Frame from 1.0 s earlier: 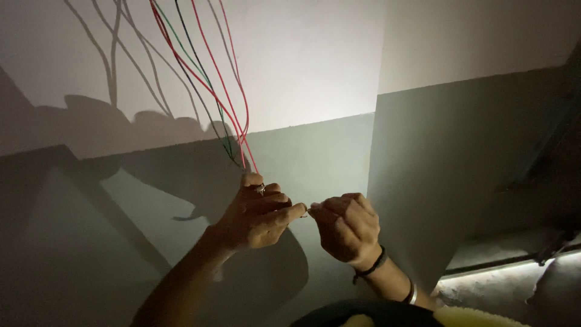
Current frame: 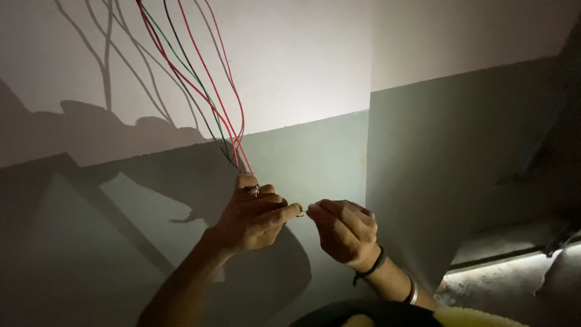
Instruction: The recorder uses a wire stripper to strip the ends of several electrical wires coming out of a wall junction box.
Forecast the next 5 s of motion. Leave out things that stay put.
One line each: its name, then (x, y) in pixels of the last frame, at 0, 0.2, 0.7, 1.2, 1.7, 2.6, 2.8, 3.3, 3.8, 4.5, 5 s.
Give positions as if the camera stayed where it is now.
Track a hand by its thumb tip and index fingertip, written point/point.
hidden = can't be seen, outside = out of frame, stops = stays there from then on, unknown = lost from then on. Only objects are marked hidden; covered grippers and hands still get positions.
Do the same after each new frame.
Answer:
red electrical wire: (223, 107) (219, 110) (224, 112) (225, 114) (227, 119) (266, 109) (274, 104) (263, 89) (263, 101) (256, 103) (250, 112)
red electrical wire: (200, 92) (200, 92) (200, 92) (200, 92) (200, 92) (200, 92) (200, 92) (184, 47) (236, 99) (241, 103) (244, 110)
left hand: (292, 210)/(300, 212) (291, 209)/(300, 210) (294, 211)/(299, 210) (295, 214)/(296, 210) (296, 210)/(296, 205) (211, 264)/(244, 203) (187, 162)/(172, 147) (200, 46)/(187, 45) (258, 147)/(252, 119) (272, 176)/(266, 150) (275, 183)/(267, 163)
right hand: (306, 214)/(315, 204) (313, 213)/(311, 214) (308, 209)/(312, 204) (309, 209)/(306, 207) (310, 203)/(308, 193) (262, 157)/(255, 159) (292, 152)/(281, 150) (284, 145)/(276, 144) (285, 149)/(276, 143) (277, 174)/(271, 158) (274, 182)/(269, 167)

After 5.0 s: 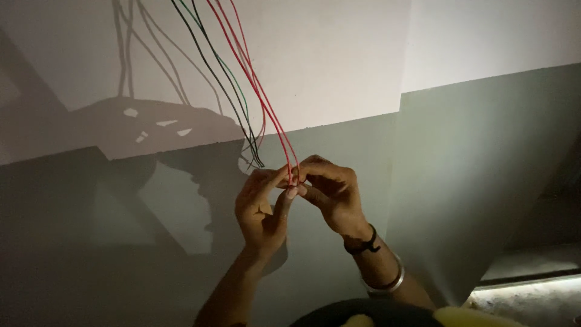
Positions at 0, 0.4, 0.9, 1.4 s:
red electrical wire: (276, 120) (271, 119) (261, 116) (255, 107)
red electrical wire: (271, 120) (270, 116) (251, 113) (233, 105)
left hand: (297, 188)/(290, 169) (289, 186)/(284, 167) (287, 185)/(285, 175) (282, 181)/(282, 178)
right hand: (296, 188)/(292, 173) (289, 185)/(286, 176) (288, 196)/(289, 188) (328, 171)/(328, 170)

